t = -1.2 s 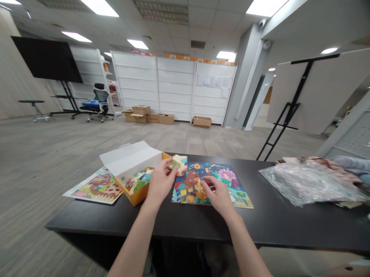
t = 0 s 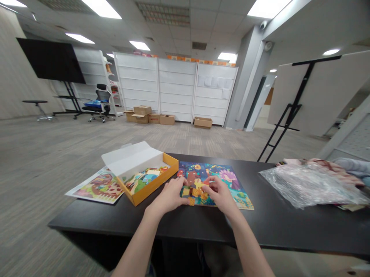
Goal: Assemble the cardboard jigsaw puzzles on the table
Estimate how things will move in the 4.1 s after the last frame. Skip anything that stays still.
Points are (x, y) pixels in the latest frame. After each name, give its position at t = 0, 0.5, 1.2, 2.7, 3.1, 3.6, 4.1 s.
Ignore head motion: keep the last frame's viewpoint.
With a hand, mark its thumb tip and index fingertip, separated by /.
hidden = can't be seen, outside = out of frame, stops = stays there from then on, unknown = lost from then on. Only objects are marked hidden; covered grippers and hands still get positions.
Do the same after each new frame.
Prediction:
yellow puzzle box with white lid: (144, 176) (144, 176) (144, 176) (135, 169) (135, 167) (134, 172) (134, 172)
clear plastic bag: (305, 186) (305, 186) (305, 186) (305, 186) (305, 186) (314, 178) (240, 164)
yellow and orange puzzle pieces: (195, 192) (194, 186) (146, 171) stops
left hand: (188, 201)/(187, 189) (195, 191)/(195, 181) (144, 171)/(143, 166) (137, 182)/(138, 180) (150, 171)/(149, 168) (185, 193)/(181, 182) (196, 196)/(191, 186)
right hand: (202, 186)/(206, 185) (198, 186)/(202, 185) (198, 188)/(199, 187) (231, 180)/(229, 181) (280, 196)/(282, 199) (281, 188)/(287, 181) (234, 181)/(231, 175)

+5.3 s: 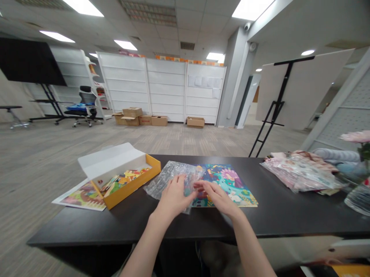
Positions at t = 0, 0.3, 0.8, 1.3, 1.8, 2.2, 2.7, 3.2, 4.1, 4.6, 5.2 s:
clear plastic bag: (173, 182) (173, 180) (184, 179) (193, 181) (194, 180) (193, 180) (193, 180) (191, 180) stops
green floral puzzle piece: (249, 202) (245, 198) (247, 194) (240, 188) hidden hidden hidden hidden hidden hidden hidden
dark blue puzzle piece: hidden hidden hidden hidden hidden (246, 189) (241, 188) (226, 185) hidden hidden hidden
left hand: (193, 190)/(188, 177) (184, 187)/(186, 187) (201, 184)/(201, 186) (206, 187)/(206, 188) (206, 183)/(205, 183) (207, 182)/(204, 183) (209, 182)/(207, 183) (205, 182)/(204, 183) (202, 183)/(200, 184) (206, 186)/(205, 185) (209, 194)/(208, 193)
right hand: (203, 182)/(194, 186) (237, 191)/(241, 193) (244, 198)/(250, 197) (238, 183)/(240, 189) (234, 183)/(234, 184) (245, 189)/(246, 186) (246, 186)/(244, 184) (230, 182)/(232, 183) (236, 190)/(239, 192) (239, 200)/(243, 202) (235, 195)/(239, 194)

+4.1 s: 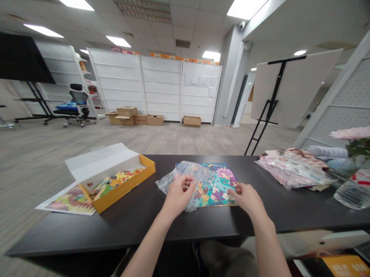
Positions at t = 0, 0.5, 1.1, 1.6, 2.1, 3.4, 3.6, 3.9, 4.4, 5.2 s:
teal patterned puzzle piece: (236, 189) (235, 194) (232, 192) (227, 187) (204, 190) hidden hidden hidden hidden hidden
left hand: (196, 184)/(194, 185) (200, 186)/(199, 185) (203, 194)/(203, 193) (201, 188)/(202, 188) (202, 184)/(201, 185) (201, 183)/(200, 186) (201, 183)/(200, 185) (197, 184)/(197, 186) (199, 191)/(200, 195) (199, 192)/(200, 195)
right hand: (230, 189)/(234, 191) (234, 199)/(238, 201) (230, 194)/(234, 193) (230, 189)/(229, 188) (206, 190)/(203, 184) (220, 181)/(222, 182) (205, 188)/(205, 183) (217, 189)/(219, 191) (218, 205)/(221, 200) (217, 200)/(222, 198)

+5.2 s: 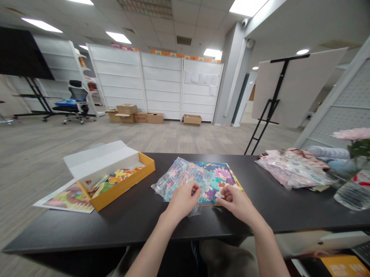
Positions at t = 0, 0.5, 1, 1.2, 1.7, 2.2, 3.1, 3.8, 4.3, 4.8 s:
clear plastic bag: (182, 180) (182, 180) (182, 180) (183, 180) (182, 177) (182, 181) (182, 181) (181, 180) (181, 178) (169, 178)
white flower puzzle piece: (220, 195) (218, 191) (219, 191) (220, 190) (196, 189) hidden hidden hidden hidden hidden
left hand: (199, 191)/(200, 193) (198, 189)/(199, 192) (198, 188)/(199, 192) (198, 187)/(199, 191) (193, 180)/(193, 184) (191, 178)/(189, 183) (191, 178)/(189, 183) (193, 176)/(192, 179) (178, 168)/(177, 171) (163, 163)/(162, 165)
right hand: (218, 199)/(222, 197) (217, 191)/(217, 190) (220, 192)/(219, 188) (222, 191)/(218, 189) (197, 185)/(200, 184) (217, 190)/(220, 188) (214, 191)/(217, 187) (203, 182)/(203, 178) (208, 204)/(211, 195) (210, 203)/(213, 198)

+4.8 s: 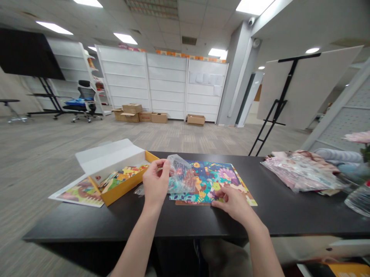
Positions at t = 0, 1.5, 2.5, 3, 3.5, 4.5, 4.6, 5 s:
teal and purple puzzle piece: (216, 197) (215, 193) (192, 185) hidden hidden hidden hidden hidden
turquoise puzzle piece: hidden hidden hidden (215, 188) (212, 186) (212, 179) (203, 180) hidden
left hand: (170, 161)/(168, 164) (178, 183)/(178, 189) (185, 174)/(183, 180) (178, 172)/(177, 178) (179, 173)/(177, 178) (182, 173)/(180, 178) (182, 173)/(181, 179) (176, 170)/(174, 175)
right hand: (215, 203)/(217, 198) (218, 191)/(220, 195) (194, 186)/(197, 185) (218, 189)/(217, 189) (217, 188)/(216, 189) (214, 179)/(215, 180) (207, 181)/(208, 182) (207, 182)/(205, 183)

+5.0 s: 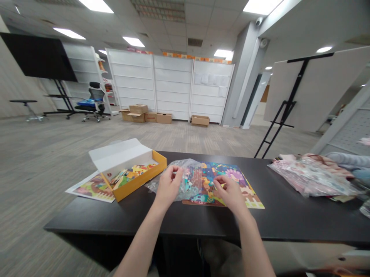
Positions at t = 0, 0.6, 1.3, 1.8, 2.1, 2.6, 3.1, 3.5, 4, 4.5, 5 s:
orange puzzle piece: (210, 192) (210, 190) (206, 182) hidden hidden hidden hidden hidden hidden hidden hidden
dark leafy puzzle piece: hidden hidden hidden hidden (212, 197) (212, 193) (198, 183) hidden hidden hidden hidden
blue leaf puzzle piece: hidden hidden hidden hidden hidden (197, 199) (197, 199) (198, 199) (211, 196) (187, 182) hidden
left hand: (183, 169)/(181, 175) (183, 171)/(182, 176) (184, 171)/(182, 176) (179, 168)/(179, 172) (179, 167)/(178, 171) (180, 169)/(179, 173) (180, 168)/(179, 173) (175, 164)/(174, 168) (180, 168)/(178, 172) (180, 169)/(178, 174) (164, 161)/(164, 165)
right hand: (213, 182)/(211, 184) (211, 186)/(212, 188) (210, 176)/(211, 181) (211, 187)/(212, 187) (209, 202)/(210, 193) (214, 188)/(217, 189) (202, 181)/(200, 178) (199, 204)/(201, 195) (211, 202)/(212, 195) (189, 186)/(188, 172) (199, 187)/(197, 188)

